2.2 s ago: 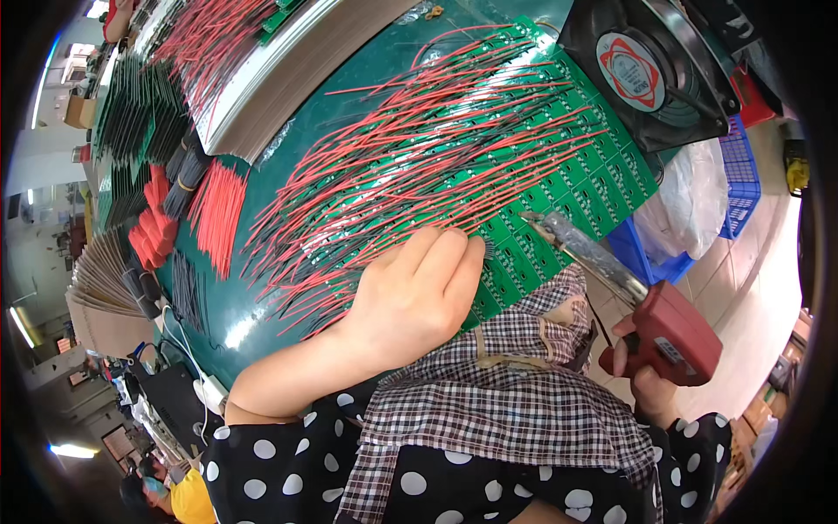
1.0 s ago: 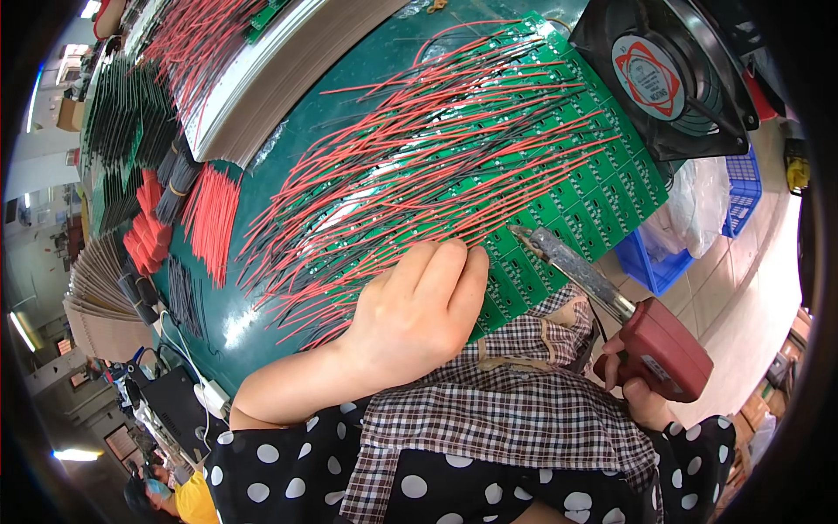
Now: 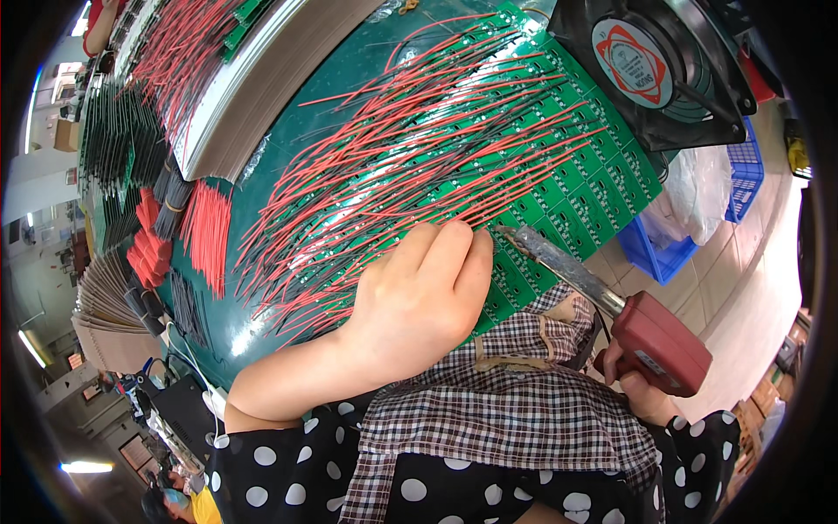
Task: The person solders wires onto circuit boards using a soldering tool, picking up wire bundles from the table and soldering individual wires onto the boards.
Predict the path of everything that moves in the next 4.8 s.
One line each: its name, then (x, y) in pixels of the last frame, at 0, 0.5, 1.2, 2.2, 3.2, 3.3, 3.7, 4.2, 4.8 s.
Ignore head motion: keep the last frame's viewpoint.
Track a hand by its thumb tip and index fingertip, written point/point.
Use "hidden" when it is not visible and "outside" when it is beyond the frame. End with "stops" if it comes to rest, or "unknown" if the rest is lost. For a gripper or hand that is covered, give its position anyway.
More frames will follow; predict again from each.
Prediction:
red soldering gun: (636, 325) (651, 321) (652, 315) (659, 311) (662, 315) (661, 315) (647, 330) (670, 312) (662, 322)
left hand: (459, 271)/(481, 235) (459, 272)/(479, 237) (473, 265)/(498, 223) (467, 256)/(493, 222) (486, 248)/(518, 212) (487, 246)/(519, 210) (483, 242)/(516, 214) (483, 237)/(514, 214) (499, 235)/(535, 205)
right hand: (608, 383)/(614, 325) (633, 387)/(623, 321) (635, 375)/(628, 312) (644, 372)/(630, 314) (650, 379)/(639, 312) (651, 375)/(636, 312) (619, 380)/(622, 345) (652, 377)/(632, 321) (633, 375)/(634, 327)

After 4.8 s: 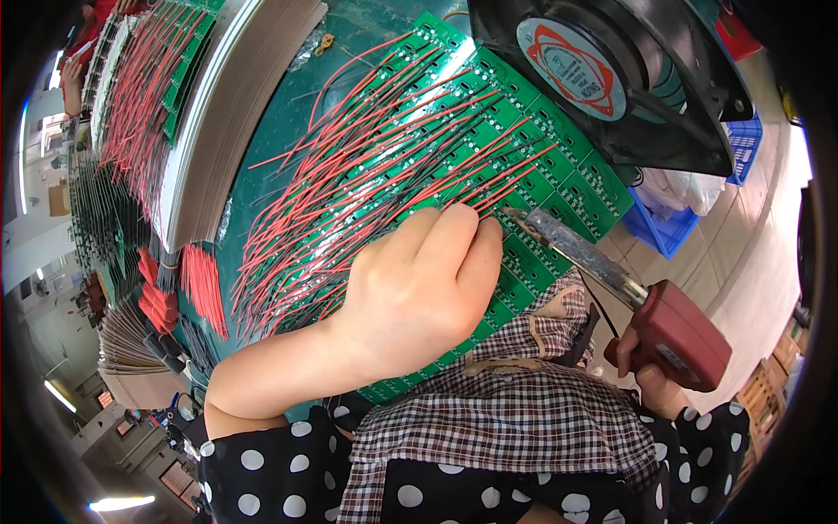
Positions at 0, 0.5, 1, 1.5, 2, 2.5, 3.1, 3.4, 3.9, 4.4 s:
left hand: (461, 255)/(491, 222) (454, 256)/(487, 224) (471, 247)/(503, 209) (467, 238)/(499, 214) (463, 237)/(495, 213) (470, 223)/(501, 196) (481, 219)/(515, 193) (477, 220)/(510, 194) (496, 198)/(518, 184) (470, 224)/(490, 208)
right hand: (625, 373)/(627, 320) (641, 383)/(625, 316) (657, 376)/(632, 306) (622, 368)/(628, 330) (633, 361)/(634, 327) (652, 378)/(628, 303) (621, 364)/(622, 324) (634, 358)/(626, 335) (643, 381)/(639, 305) (631, 385)/(636, 301)

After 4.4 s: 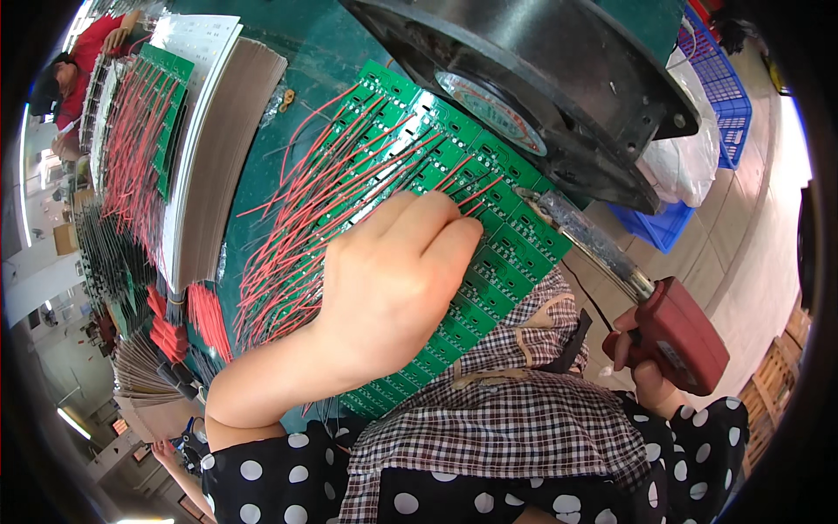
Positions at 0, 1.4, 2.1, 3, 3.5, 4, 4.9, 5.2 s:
red soldering gun: (657, 313) (648, 311) (667, 280) (666, 315) (666, 315) (662, 323) (469, 431) (527, 389)
small bunch of red wires: hidden hidden hidden (224, 286) (209, 293) (199, 307) (402, 456) (356, 444)
left hand: (450, 240)/(465, 224) (470, 212)/(482, 188) (213, 330)/(209, 326) (230, 276)/(223, 269) (206, 282)/(208, 274) (190, 301)/(192, 292) (414, 460)/(433, 454) (366, 441)/(375, 432)
right hand: (628, 384)/(632, 299) (605, 366)/(609, 322) (630, 331)/(635, 265) (642, 362)/(652, 317) (642, 362)/(646, 321) (632, 370)/(646, 326) (475, 439)/(450, 423) (511, 405)/(500, 389)

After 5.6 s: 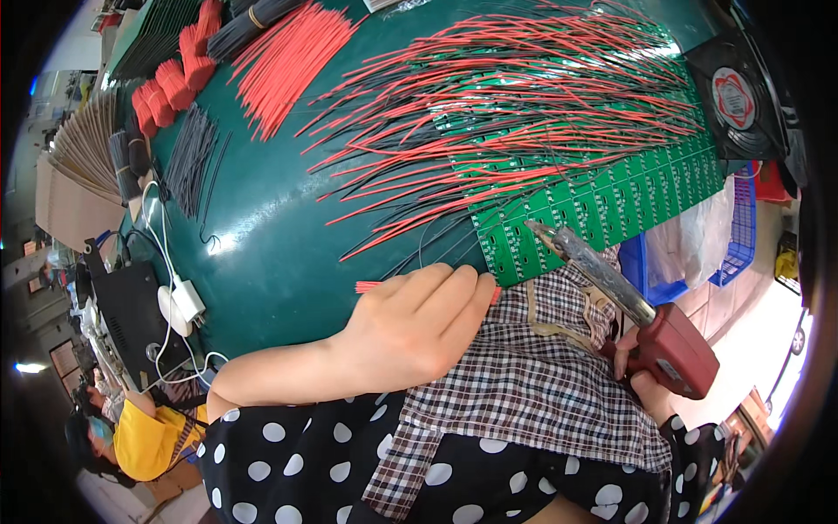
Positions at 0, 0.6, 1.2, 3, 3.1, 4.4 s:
small bunch of red wires: (428, 290) (426, 222) (478, 266) (498, 244) (498, 244) (427, 259)
left hand: (462, 305)/(482, 277) (401, 233)/(424, 214) (442, 289)/(469, 252) (462, 270)/(495, 232) (461, 268)/(495, 231) (465, 260)/(484, 233)
right hand: (618, 380)/(619, 339) (634, 383)/(619, 333) (618, 386)/(608, 347) (640, 375)/(610, 341) (639, 373)/(610, 340) (619, 387)/(618, 314)

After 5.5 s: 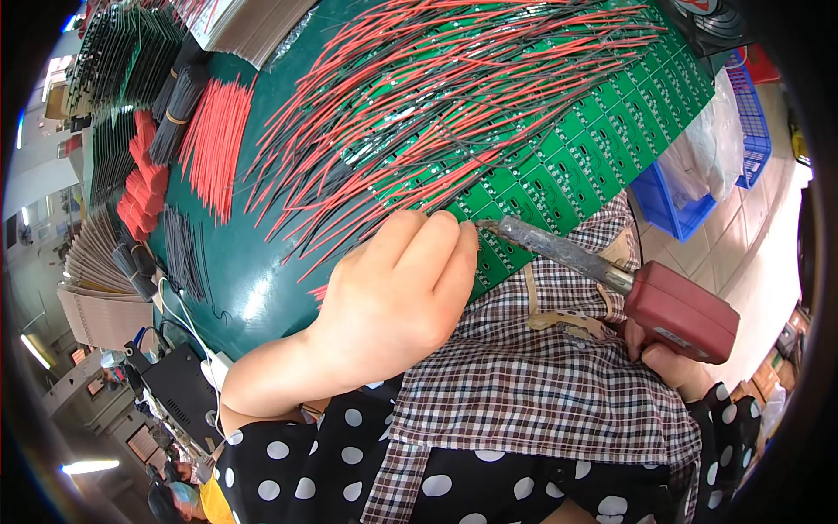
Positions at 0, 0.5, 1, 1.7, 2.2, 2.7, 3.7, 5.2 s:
red soldering gun: (652, 297) (672, 288) (665, 288) (687, 275) (667, 292) (692, 272) stops
small bunch of red wires: (393, 265) (398, 264) (494, 231) (511, 219) (514, 217) (514, 216) (533, 193) (537, 195)
left hand: (435, 268)/(464, 227) (439, 273)/(465, 228) (455, 254)/(489, 213) (466, 241)/(500, 201) (473, 242)/(506, 196) (470, 238)/(507, 192) (488, 221)/(525, 180) (487, 215)/(529, 180)
right hand: (637, 359)/(634, 291) (669, 358)/(639, 286) (650, 354)/(639, 288) (691, 337)/(651, 283) (632, 342)/(641, 291) (694, 337)/(658, 272) (702, 330)/(657, 286) (707, 331)/(662, 273)

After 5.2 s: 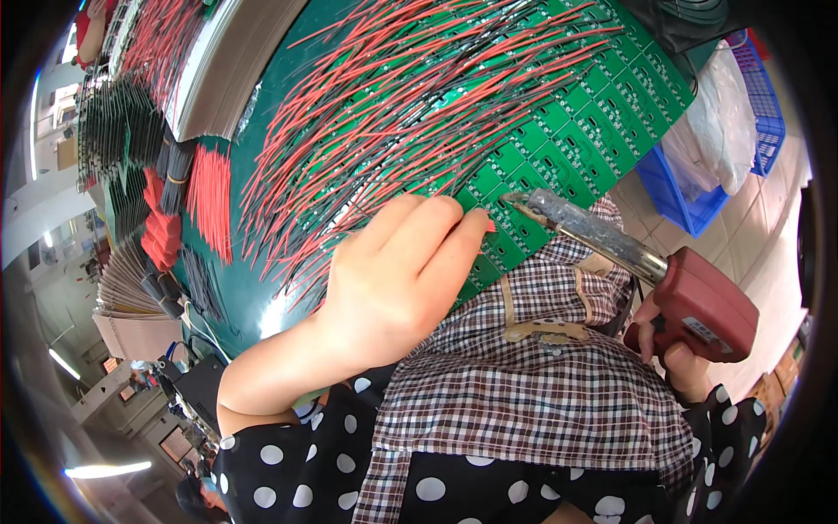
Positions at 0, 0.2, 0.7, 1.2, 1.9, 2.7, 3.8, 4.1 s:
red soldering gun: (677, 286) (671, 289) (675, 292) (690, 271) (676, 295) (693, 282) (677, 308) (696, 292)
small bunch of red wires: (490, 225) (491, 224) (492, 222) (416, 186) (504, 209) (503, 213) (520, 203) (519, 205)
left hand: (445, 245)/(476, 214) (447, 245)/(479, 211) (451, 249)/(481, 210) (391, 189)/(422, 168) (454, 234)/(489, 200) (467, 223)/(500, 197) stops
right hand: (679, 356)/(646, 286) (670, 362)/(635, 322) (650, 360)/(654, 286) (690, 345)/(659, 269) (667, 363)/(644, 307) (683, 358)/(659, 278) (678, 368)/(667, 289) (682, 369)/(662, 290)

